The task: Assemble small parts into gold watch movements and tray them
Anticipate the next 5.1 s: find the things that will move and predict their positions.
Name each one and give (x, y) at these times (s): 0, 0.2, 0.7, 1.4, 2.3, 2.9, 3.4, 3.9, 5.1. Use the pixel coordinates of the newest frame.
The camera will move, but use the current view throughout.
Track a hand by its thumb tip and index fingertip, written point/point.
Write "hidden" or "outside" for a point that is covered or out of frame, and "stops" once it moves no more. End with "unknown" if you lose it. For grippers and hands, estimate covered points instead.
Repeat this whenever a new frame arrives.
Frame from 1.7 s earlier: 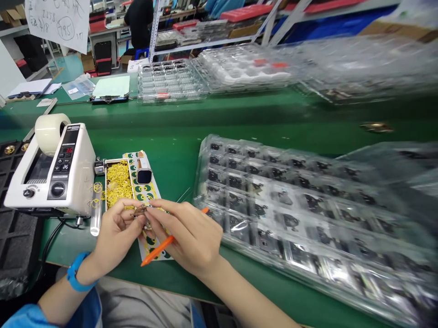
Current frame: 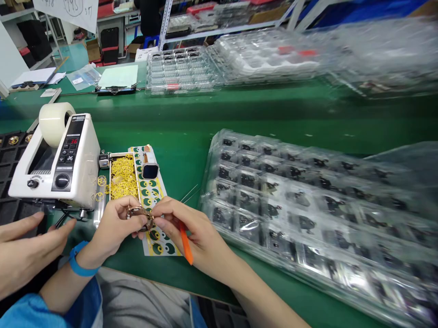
orange plastic stick: (185, 242) (179, 239) (187, 232) (182, 220) (199, 215) (187, 215) (187, 214) (183, 221) (188, 226)
gold watch case: (140, 216) (138, 216) (142, 214) (150, 212) (159, 203) (157, 209) (157, 220) (158, 220) (159, 230)
left hand: (156, 220)/(139, 220) (157, 218)/(139, 219) (159, 213)/(143, 218) (140, 215)/(157, 200) (42, 228)/(62, 221) (56, 222)/(60, 232) (143, 223)/(133, 242) (154, 212)/(145, 229) (145, 222)/(153, 222)
right hand: (154, 217)/(152, 224) (153, 217)/(154, 231) (154, 212)/(155, 227) (153, 209)/(158, 228) (166, 210)/(164, 220) (164, 217)/(160, 225) (176, 219)/(167, 228) (173, 221)/(170, 235) (175, 231)/(171, 242)

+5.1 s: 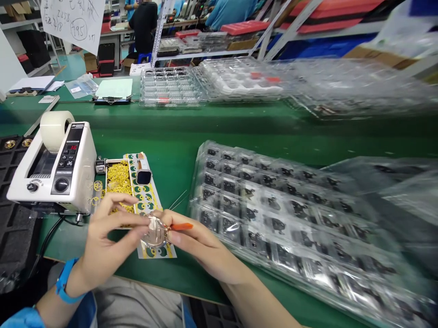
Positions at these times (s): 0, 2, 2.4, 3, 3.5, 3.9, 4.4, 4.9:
orange plastic stick: (179, 227) hidden hidden (208, 221) (199, 252) (217, 260) (183, 259) (231, 222)
gold watch case: (154, 231) (294, 135) stops
gold watch case: hidden hidden (3, 203) (139, 207) (140, 210) (136, 209) (144, 212) (139, 222)

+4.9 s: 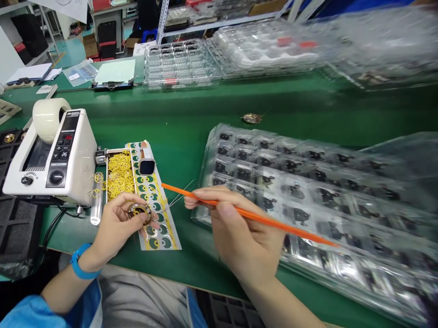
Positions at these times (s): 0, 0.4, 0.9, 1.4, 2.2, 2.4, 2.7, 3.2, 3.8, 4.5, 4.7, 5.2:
orange plastic stick: (243, 213) (185, 243) (172, 215) (183, 178) outside (408, 231) (405, 213) (182, 198) (204, 206) (187, 201) (184, 202) (179, 201)
gold watch case: (140, 213) (143, 214) (151, 210) (121, 195) (140, 209) (142, 209) (150, 211) (144, 207) (148, 205) (152, 206) stops
small dark watch component: hidden hidden hidden hidden hidden (371, 231) (329, 213) (155, 203) (162, 202) (153, 207) stops
left hand: (156, 213)/(143, 205) (156, 214)/(146, 205) (151, 218)/(158, 198) (122, 201)/(120, 185) (142, 207)/(138, 196) (144, 206)/(141, 196) (154, 212)/(152, 202) (149, 211)/(143, 224) (146, 213)/(150, 192) (155, 216)/(157, 196) (156, 215)/(156, 196) (158, 214)/(154, 200)
right hand: (217, 202)/(194, 199) (166, 216)/(158, 218) (161, 207)/(158, 215) (156, 190)/(162, 198) (407, 240)/(403, 245) (385, 241)/(408, 252) (325, 217)/(346, 228) (159, 207)/(153, 208) (167, 203)/(162, 208) (157, 205)/(161, 215) stops

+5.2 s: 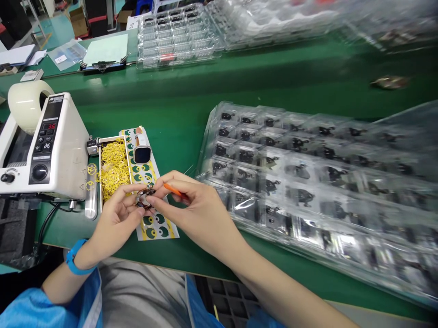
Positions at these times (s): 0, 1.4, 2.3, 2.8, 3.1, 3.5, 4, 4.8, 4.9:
orange plastic stick: (174, 190) (175, 214) (171, 218) (168, 216) (181, 216) (172, 232) (189, 207) (192, 207) (181, 201)
gold watch case: (145, 199) (140, 204) (139, 205) (138, 202) (134, 209) (133, 212) (129, 202) (153, 191) (150, 192)
left hand: (152, 206)/(148, 190) (150, 203)/(140, 191) (149, 206)/(148, 194) (149, 203)/(137, 199) (146, 205)/(136, 204) (152, 213)/(136, 211) (138, 199)/(144, 197) (28, 213)/(37, 224) (39, 213)/(46, 224)
right hand: (151, 195)/(155, 206) (151, 197)/(146, 201) (149, 206)/(139, 203) (148, 201)/(145, 207) (152, 202)/(149, 208) (145, 209)/(155, 227) (141, 194)/(164, 222) (154, 205)/(156, 210) (155, 203)/(158, 210)

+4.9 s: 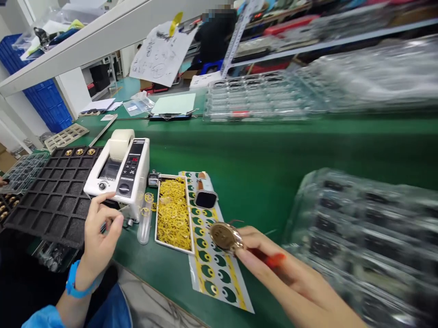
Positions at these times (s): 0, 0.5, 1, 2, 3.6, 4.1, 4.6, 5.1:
orange plastic stick: (270, 260) (265, 243) (259, 253) (260, 254) (251, 154) (392, 249) outside (330, 285)
gold watch case: (224, 236) (236, 243) (233, 249) (232, 250) hidden (327, 139) stops
gold watch case: (68, 152) (68, 152) hidden hidden hidden hidden hidden (202, 216)
left hand: (119, 212)/(119, 223) (214, 244)/(198, 260) (227, 245)/(204, 261) (191, 235)/(180, 242) (82, 153)/(82, 155) (87, 140)/(86, 144) unknown
right hand: (232, 248)/(231, 260) (256, 246)/(238, 260) (249, 253)/(241, 272) (251, 253)/(241, 272) (231, 151)/(231, 157) (351, 245)/(323, 238) (418, 224)/(333, 241) (277, 256)/(254, 256)

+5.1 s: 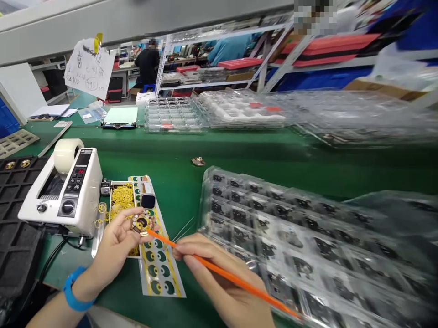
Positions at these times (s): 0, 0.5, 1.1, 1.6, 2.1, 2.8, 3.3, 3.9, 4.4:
orange plastic stick: (216, 269) (197, 279) (204, 266) (229, 274) (232, 255) (171, 238) (148, 245) outside outside
gold watch case: (142, 224) (144, 227) (147, 231) (146, 233) (143, 239) (154, 235) (122, 207) (138, 224) (142, 229)
left hand: (146, 229)/(145, 211) (143, 232)/(147, 213) (157, 239)/(152, 216) (159, 238)/(151, 221) (156, 236)/(147, 231) (165, 247)/(161, 221) (127, 214)/(121, 193) (138, 221)/(137, 210) (146, 229)/(143, 213)
right hand: (188, 252)/(175, 257) (185, 273)/(161, 268) (179, 250)/(164, 244) (193, 251)/(177, 246) (205, 239)/(186, 250) (166, 234)/(161, 240) (142, 241)/(147, 251) outside outside

